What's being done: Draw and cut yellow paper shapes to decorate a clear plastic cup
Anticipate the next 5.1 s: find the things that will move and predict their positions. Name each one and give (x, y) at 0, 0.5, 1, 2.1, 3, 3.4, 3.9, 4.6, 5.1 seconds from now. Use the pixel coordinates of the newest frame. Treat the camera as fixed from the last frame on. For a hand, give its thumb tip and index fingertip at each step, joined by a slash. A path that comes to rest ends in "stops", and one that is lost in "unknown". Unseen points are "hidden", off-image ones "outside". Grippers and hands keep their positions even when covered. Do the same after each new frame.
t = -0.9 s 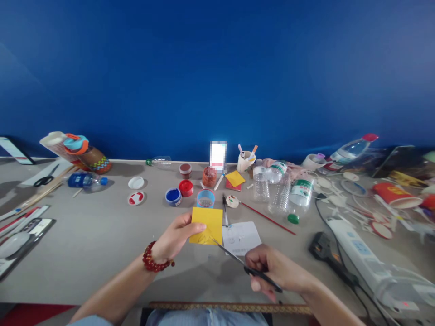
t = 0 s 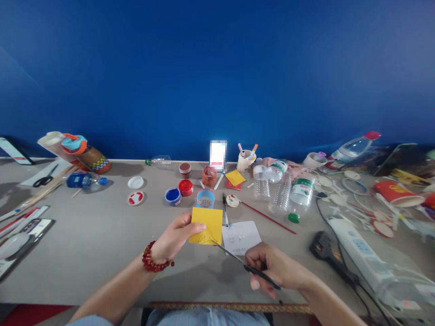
black-handled scissors: (247, 266) (246, 265) (246, 265) (247, 266) (248, 268) (248, 268) (247, 266) (246, 268) (235, 231)
left hand: (207, 225)/(213, 220) (207, 226)/(212, 221) (206, 226)/(212, 220) (208, 229)/(213, 224) (208, 232)/(215, 227) (210, 232)/(217, 227) (208, 231)/(213, 229) (204, 223)/(210, 219) (207, 228)/(207, 219)
right hand: (248, 287)/(264, 276) (247, 286)/(264, 273) (246, 286)/(265, 272) (251, 290)/(265, 278) (253, 293)/(267, 278) (254, 293)/(265, 279) (251, 291)/(266, 276) (255, 296)/(257, 284) (216, 242)/(220, 235)

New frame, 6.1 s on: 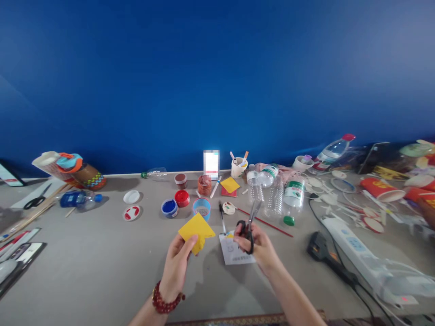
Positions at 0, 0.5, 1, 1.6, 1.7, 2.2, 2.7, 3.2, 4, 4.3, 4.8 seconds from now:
yellow paper square with drawn outlines: (197, 232) (202, 236) (206, 238) (204, 236) (204, 237) (205, 238) (205, 238) (205, 238) (205, 239) (207, 244) (203, 245)
black-handled scissors: (249, 226) (255, 222) (235, 223) (227, 251) (227, 252) (225, 254) (223, 253) (223, 253) (225, 252) (227, 258) (229, 263)
small yellow paper cutout: (230, 236) (243, 223) stops
left hand: (195, 235)/(196, 232) (204, 240)/(204, 234) (209, 242)/(207, 230) (202, 233)/(205, 226) (203, 233)/(204, 226) (204, 235)/(204, 229) (205, 235)/(205, 228) (204, 236)/(205, 229) (204, 235)/(204, 229) (205, 239)/(206, 232) (203, 242)/(204, 236)
right hand: (233, 238)/(238, 233) (252, 228)/(255, 223) (220, 231)/(225, 228) (222, 261)/(221, 265) (221, 262)/(220, 266) (219, 261)/(220, 267) (217, 260)/(217, 268) (217, 259)/(217, 268) (219, 261)/(226, 270) (222, 266)/(231, 277) (224, 274)/(230, 284)

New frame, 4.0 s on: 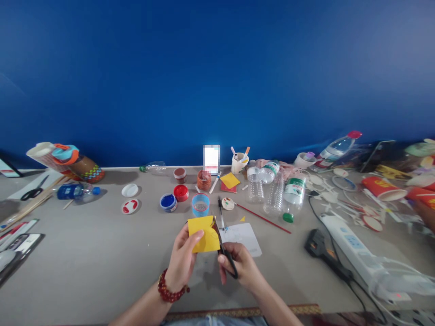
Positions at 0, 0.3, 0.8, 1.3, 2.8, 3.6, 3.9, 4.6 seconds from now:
black-handled scissors: (223, 248) (225, 254) (227, 258) (237, 266) (242, 267) stops
right hand: (218, 256)/(224, 265) (220, 262)/(229, 272) (221, 269)/(228, 278) (236, 283)/(235, 288) (237, 283)/(254, 293) (237, 284)/(263, 285) (239, 286)/(262, 284) (240, 287)/(264, 283)

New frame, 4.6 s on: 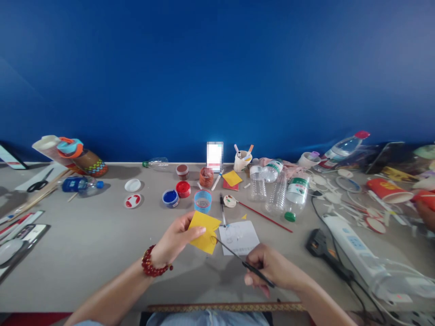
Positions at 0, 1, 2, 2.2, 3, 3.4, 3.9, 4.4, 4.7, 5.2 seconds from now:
left hand: (206, 227)/(209, 222) (211, 230)/(214, 226) (215, 233)/(219, 230) (214, 232)/(219, 230) (215, 233)/(218, 231) (213, 233)/(216, 229) (201, 223)/(204, 214) (202, 224)/(205, 217) (202, 224)/(204, 222) (203, 225)/(204, 226)
right hand: (241, 282)/(265, 280) (244, 283)/(268, 277) (246, 286)/(271, 275) (245, 286)/(271, 275) (245, 284)/(271, 276) (245, 285)/(269, 275) (236, 283)/(244, 289) (234, 279)/(242, 287) (233, 277)/(242, 285) (232, 275)/(244, 285)

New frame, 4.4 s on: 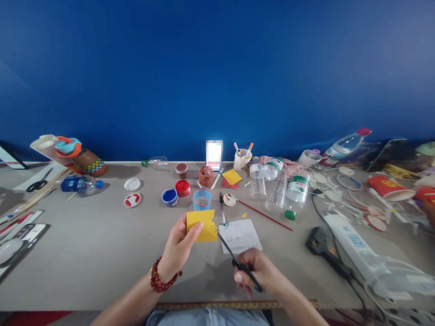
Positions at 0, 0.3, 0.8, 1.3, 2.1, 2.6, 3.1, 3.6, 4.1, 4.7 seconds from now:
left hand: (201, 223)/(204, 216) (201, 223)/(204, 220) (202, 224)/(203, 225) (202, 224)/(203, 225) (203, 224)/(205, 222) (204, 224)/(205, 223) (206, 225)/(209, 220) stops
right hand: (233, 277)/(241, 286) (232, 276)/(241, 283) (231, 274)/(243, 283) (231, 273)/(243, 282) (233, 276)/(251, 280) (235, 277)/(255, 278) (239, 280)/(256, 280) (236, 277)/(256, 277) (237, 277)/(256, 279) (242, 285)/(252, 288)

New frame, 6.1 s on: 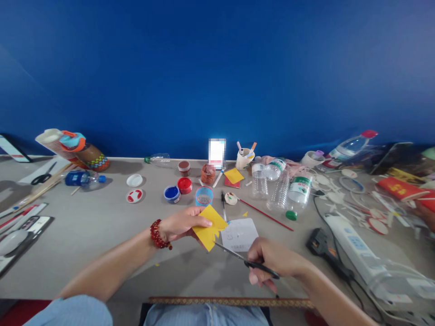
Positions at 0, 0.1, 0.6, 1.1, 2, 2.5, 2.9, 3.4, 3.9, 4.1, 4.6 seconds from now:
yellow paper square with drawn outlines: (209, 227) (209, 227) (210, 228) (210, 228) (210, 227) (206, 217) (205, 221) stops
left hand: (212, 224)/(217, 219) (213, 225)/(217, 221) (213, 226)/(218, 221) (214, 226)/(217, 220) (215, 224)/(218, 220) (210, 213)/(212, 211) (206, 216)/(210, 211) stops
right hand: (247, 282)/(261, 286) (246, 281)/(260, 285) (245, 281)/(264, 282) (250, 278)/(265, 279) (247, 275)/(266, 274) (242, 273)/(261, 269) (244, 273)/(253, 278) (242, 275)/(256, 276) stops

